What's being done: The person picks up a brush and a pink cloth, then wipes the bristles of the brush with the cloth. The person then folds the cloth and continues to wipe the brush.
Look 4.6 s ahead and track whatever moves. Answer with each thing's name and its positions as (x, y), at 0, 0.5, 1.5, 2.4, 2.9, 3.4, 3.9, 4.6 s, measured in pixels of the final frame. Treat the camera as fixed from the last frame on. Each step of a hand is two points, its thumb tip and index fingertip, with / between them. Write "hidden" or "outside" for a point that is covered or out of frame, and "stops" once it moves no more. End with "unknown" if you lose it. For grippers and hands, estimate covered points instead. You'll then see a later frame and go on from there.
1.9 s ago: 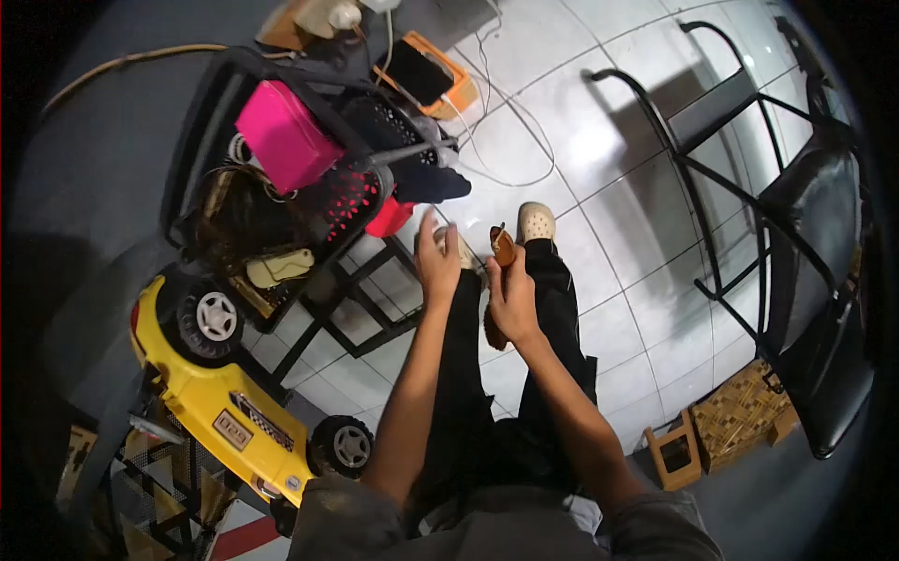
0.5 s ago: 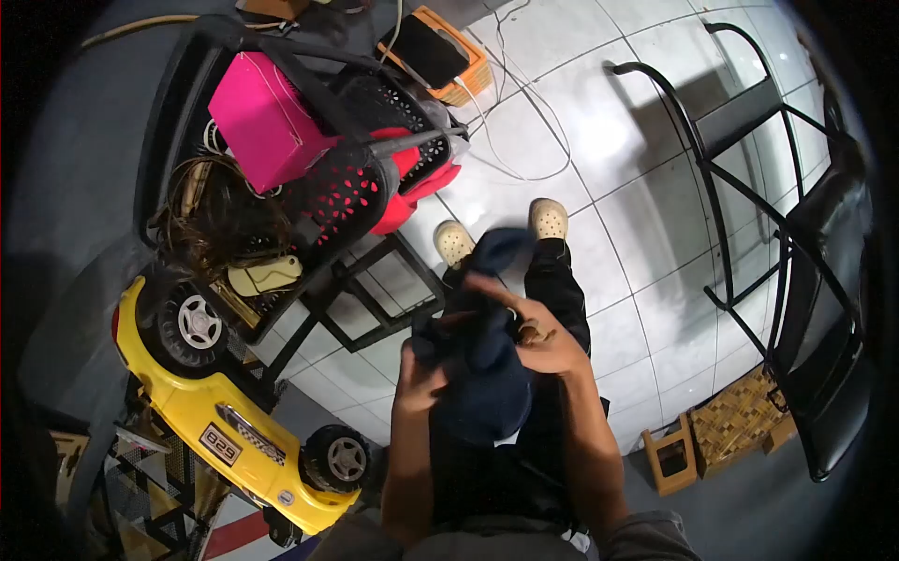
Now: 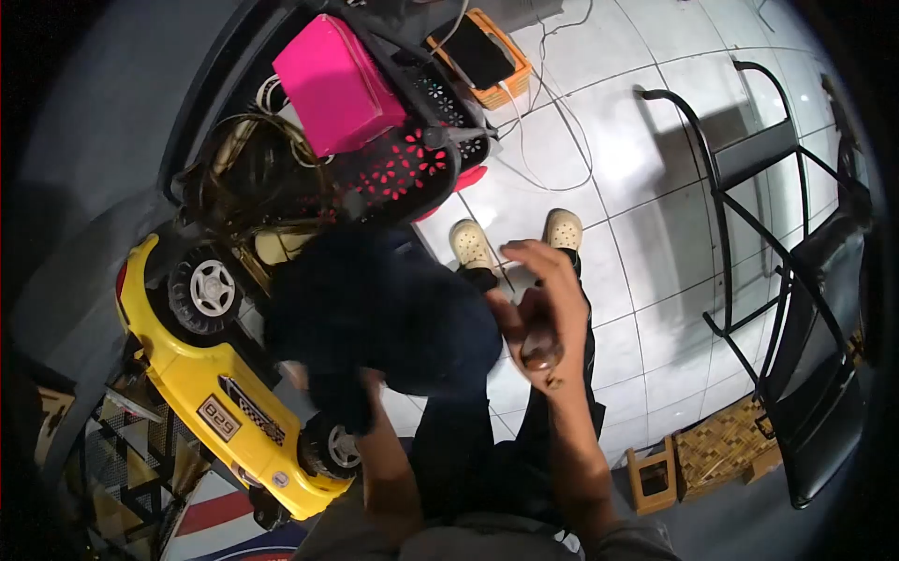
wooden hand brush: (539, 348) (486, 305) (497, 272) (529, 328) (528, 319) (500, 309) (555, 200) (484, 285)
navy blue towel: (382, 316) (289, 213) (293, 235) stops
pinkish-red towel: (405, 168) (405, 168) (412, 158) (492, 288) (330, 159) (331, 160) (331, 138) (331, 138)
left hand: (361, 329)/(323, 303) (308, 267)/(255, 232) (434, 210)/(409, 200) (490, 331)/(466, 273) (261, 208)/(233, 193) (390, 315)/(388, 307) (447, 278)/(442, 258) (377, 220)/(363, 208)
right hand: (497, 293)/(512, 254) (462, 291)/(472, 262) (479, 271)/(487, 243) (494, 306)/(522, 247) (484, 296)/(501, 255) (424, 277)/(431, 245) (506, 177)/(526, 118) (474, 288)/(473, 259)

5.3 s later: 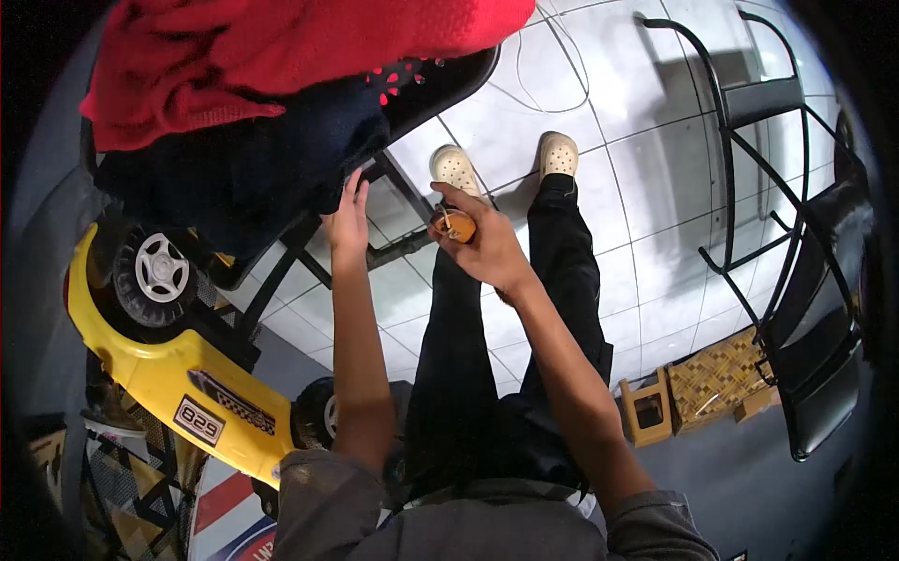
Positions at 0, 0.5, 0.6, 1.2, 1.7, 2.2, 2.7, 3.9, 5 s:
wooden hand brush: (458, 229) (441, 223) (452, 222) (483, 335) (466, 251) (530, 226) (586, 264) outside outside
dark gray cloth: hidden (376, 204) (415, 240) (239, 342) outside stops
pinkish-red towel: hidden hidden hidden hidden hidden hidden (461, 162) outside outside
left hand: (336, 173)/(328, 160) (384, 267)/(384, 255) (443, 320)/(450, 316) (255, 355)/(194, 373) (220, 341)/(216, 314) (402, 97)/(386, 91) (473, 254)/(467, 244) outside outside
right hand: (443, 234)/(441, 188) (407, 229)/(421, 174) (410, 236)/(409, 188) (425, 291)/(430, 221) (445, 235)/(450, 199) (510, 208)/(516, 189) (572, 245)/(571, 234) outside outside

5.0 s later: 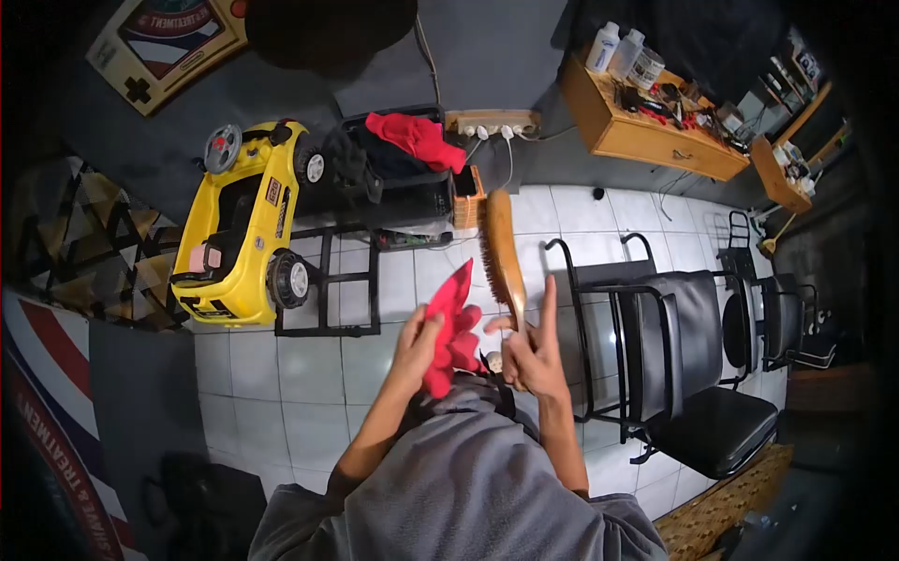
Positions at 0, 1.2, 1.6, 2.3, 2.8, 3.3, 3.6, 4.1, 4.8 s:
wooden hand brush: (501, 257) (503, 349) (532, 268) (495, 287) (462, 274) (476, 238) (453, 333) (527, 271) (497, 352)
pinkish-red towel: (451, 330) (404, 305) (426, 315) (408, 321) (401, 336) (399, 315) (416, 325) (444, 324) (408, 327)
left hand: (442, 312)/(448, 316) (316, 240)/(341, 232) (409, 253)/(428, 258) (378, 280)/(390, 284) (400, 313)/(379, 305) (391, 272)/(396, 275) (409, 266)/(413, 267) (427, 281)/(430, 288) (373, 279)/(385, 274)
right hand: (512, 333)/(553, 283) (504, 358)/(512, 370) (520, 340)/(490, 349) (505, 320)/(499, 338) (486, 321)/(482, 343) (484, 311)/(471, 339) (457, 341)/(461, 343) (536, 311)/(518, 337) (503, 359)/(513, 374)

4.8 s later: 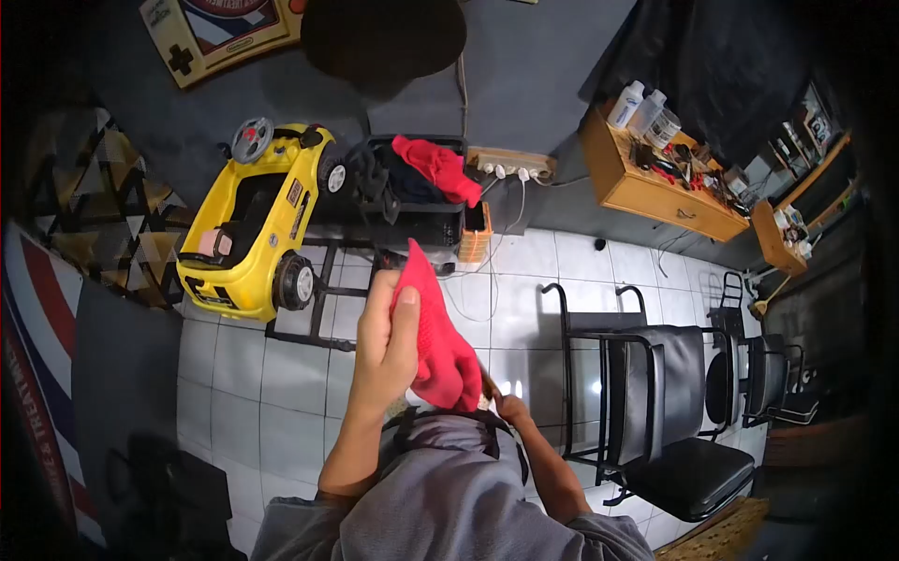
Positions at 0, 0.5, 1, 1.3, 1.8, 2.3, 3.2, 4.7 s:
wooden hand brush: (487, 383) (493, 365) (499, 342) (504, 289) (483, 375) (487, 356) (500, 286) (454, 276)
pinkish-red towel: (438, 337) (469, 290) (464, 342) (488, 296) (420, 336) (429, 315) (457, 349) (479, 360)
left hand: (415, 288)/(423, 286) (476, 278)/(479, 275) (467, 297)/(466, 294) (495, 288)/(491, 285) (389, 256)/(396, 246) (428, 271)/(433, 262) (473, 359)/(464, 347) (503, 315)/(507, 319)
right hand: (493, 390)/(500, 406) (464, 362)/(454, 378) (507, 365)/(500, 391) (501, 352)/(474, 386) (492, 388)/(501, 401) (458, 366)/(453, 384) (478, 349)/(476, 354) (499, 345)/(494, 369)

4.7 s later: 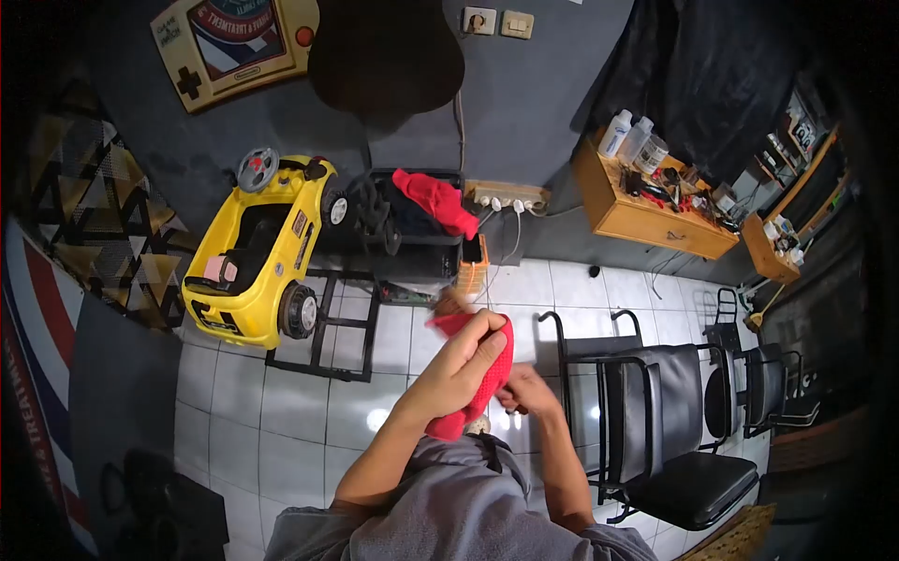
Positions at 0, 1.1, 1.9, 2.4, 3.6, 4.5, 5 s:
wooden hand brush: (457, 304) hidden (497, 330) (464, 426) (471, 433) (474, 417) (486, 366)
pinkish-red towel: (485, 376) (485, 362) (477, 356) (432, 347) (446, 330) (450, 368) (457, 372)
left hand: (505, 336)/(508, 339) (493, 316)/(495, 318) (476, 308)/(481, 311) (407, 279)/(423, 282) (402, 276)/(411, 264) (443, 305)/(445, 273) (465, 326)/(458, 272)
right hand: (500, 367)/(496, 390) (472, 392)/(473, 400) (505, 370)/(479, 397) (469, 425)/(480, 432) (480, 435)/(486, 436) (476, 425)/(473, 413) (499, 389)/(494, 414)

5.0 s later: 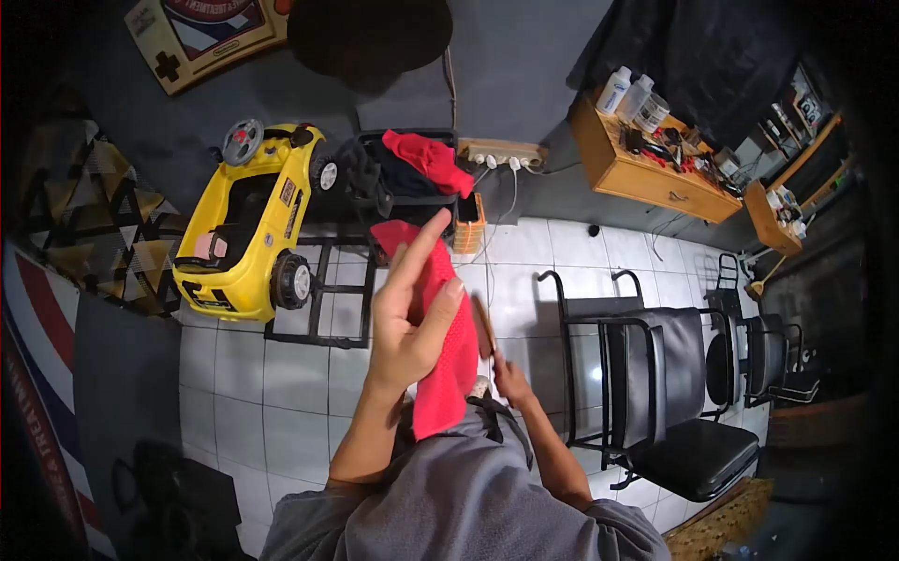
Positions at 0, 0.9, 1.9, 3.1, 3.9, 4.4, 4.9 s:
wooden hand brush: (485, 328) (471, 339) (484, 345) (461, 271) (491, 270) (474, 381) (482, 357)
pinkish-red towel: (448, 337) (417, 326) (435, 335) (404, 282) (393, 275) (398, 261) (437, 272)
left hand: (455, 284)/(445, 225) (379, 263)/(357, 210) (407, 268)/(372, 212) (422, 262)/(339, 230) (416, 249)/(357, 224) (404, 218)/(322, 171) (456, 238)/(386, 190)
right hand: (499, 352)/(494, 378) (479, 360)/(484, 375) (493, 367)/(502, 374) (474, 333)/(461, 356) (497, 327)/(479, 356) (480, 384)/(489, 389) (455, 341)/(454, 363)

